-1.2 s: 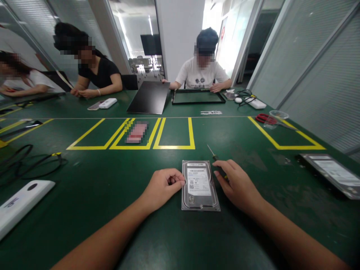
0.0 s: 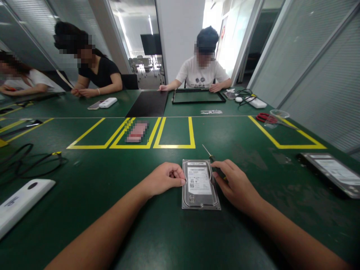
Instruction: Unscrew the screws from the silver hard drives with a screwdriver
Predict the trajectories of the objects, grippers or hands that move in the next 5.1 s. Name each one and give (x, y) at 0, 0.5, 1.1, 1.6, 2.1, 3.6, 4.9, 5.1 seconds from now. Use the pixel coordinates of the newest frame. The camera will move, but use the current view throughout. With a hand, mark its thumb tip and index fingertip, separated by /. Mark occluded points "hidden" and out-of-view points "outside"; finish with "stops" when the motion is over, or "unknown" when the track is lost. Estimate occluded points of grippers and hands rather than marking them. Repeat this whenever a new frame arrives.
black and yellow screwdriver: (213, 159) (213, 159) (213, 159) (212, 159) (213, 159) (212, 158) (196, 159) (190, 162)
right hand: (216, 173)/(210, 168) (215, 173)/(210, 168) (216, 174)/(210, 168) (215, 174)/(210, 168) (216, 173)/(210, 167) (216, 175)/(211, 167) (192, 146)/(191, 134) (189, 153)/(183, 140)

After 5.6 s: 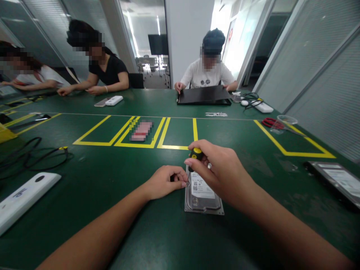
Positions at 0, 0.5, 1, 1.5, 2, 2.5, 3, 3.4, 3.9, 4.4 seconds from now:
black and yellow screwdriver: (192, 164) (191, 165) (192, 160) (187, 157) (192, 162) (191, 164) (189, 165) (192, 165) (190, 163) (189, 167)
right hand: (188, 160)/(188, 151) (187, 160)/(186, 152) (184, 161)/(189, 155) (179, 154)/(185, 156) (188, 161)/(194, 155) (190, 160)/(190, 157) (193, 161)/(188, 155) (190, 159)/(190, 155) (184, 165)/(188, 158) (191, 161)/(189, 157)

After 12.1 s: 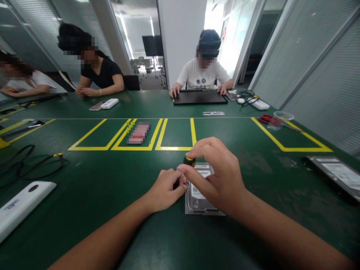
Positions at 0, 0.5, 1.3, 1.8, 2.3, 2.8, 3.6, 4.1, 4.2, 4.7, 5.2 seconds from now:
black and yellow screwdriver: (188, 164) (187, 168) (188, 168) (189, 169) (189, 166) (189, 167) (189, 171) stops
right hand: (186, 165)/(189, 161) (186, 165)/(185, 161) (187, 161)/(187, 159) (188, 162)/(188, 160) (188, 161)/(188, 158) (196, 160)/(190, 159) (191, 159)/(192, 161) stops

